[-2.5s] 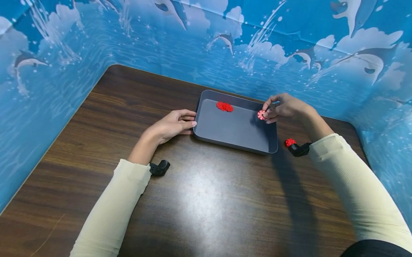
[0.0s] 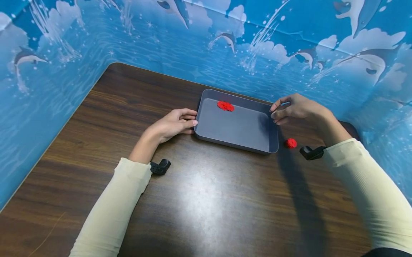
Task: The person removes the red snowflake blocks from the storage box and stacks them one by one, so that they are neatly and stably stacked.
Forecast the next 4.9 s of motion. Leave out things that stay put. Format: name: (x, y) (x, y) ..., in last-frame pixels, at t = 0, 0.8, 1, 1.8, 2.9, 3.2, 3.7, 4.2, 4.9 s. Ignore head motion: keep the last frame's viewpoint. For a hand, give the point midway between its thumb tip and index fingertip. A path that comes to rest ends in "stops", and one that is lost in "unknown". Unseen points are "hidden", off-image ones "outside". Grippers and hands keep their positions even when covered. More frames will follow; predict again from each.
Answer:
red snowflake block: (230, 108) (230, 108) (228, 107) (227, 114) (262, 114) (261, 129) (260, 129) (257, 128) (267, 122)
right hand: (267, 114) (226, 106) (225, 109) (224, 114) (261, 111) (268, 115) (255, 125) (252, 127) (264, 120)

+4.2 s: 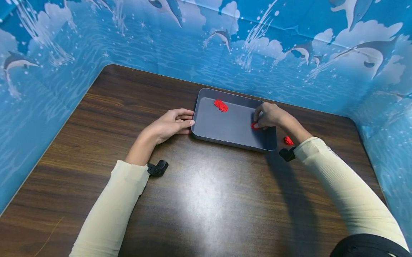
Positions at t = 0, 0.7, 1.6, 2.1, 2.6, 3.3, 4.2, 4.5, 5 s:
red snowflake block: (255, 126) (265, 120) (291, 137) stops
right hand: (250, 125) (261, 118) (290, 135) (291, 136) (280, 126) (243, 104) (219, 108) (219, 111) (218, 111)

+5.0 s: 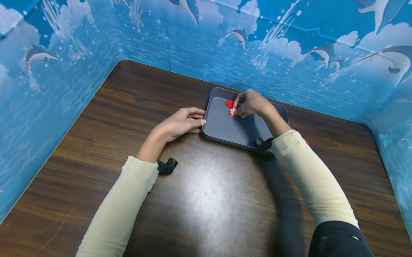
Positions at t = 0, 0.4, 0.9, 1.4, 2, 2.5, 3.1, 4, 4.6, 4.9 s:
red snowflake block: (233, 111) (237, 111) (258, 107) (293, 113) (311, 137) (306, 143) (304, 145) stops
right hand: (230, 111) (233, 109) (254, 104) (287, 110) (307, 135) (305, 142) (303, 131) (249, 105) (227, 109) (224, 111)

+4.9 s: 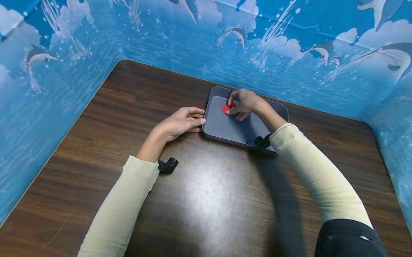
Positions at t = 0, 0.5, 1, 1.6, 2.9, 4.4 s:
red snowflake block: (226, 109) (226, 112) (228, 112) (252, 114) (306, 141) (304, 142)
right hand: (224, 110) (224, 111) (227, 110) (250, 112) (306, 142) (273, 109)

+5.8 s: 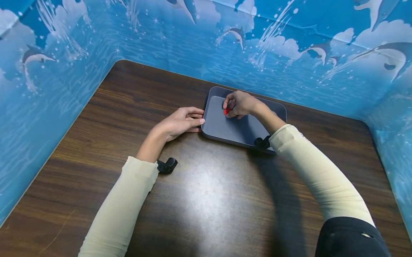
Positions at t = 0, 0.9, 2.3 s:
red snowflake block: (226, 111) (231, 114) (305, 127)
right hand: (221, 113) (227, 112) (303, 124)

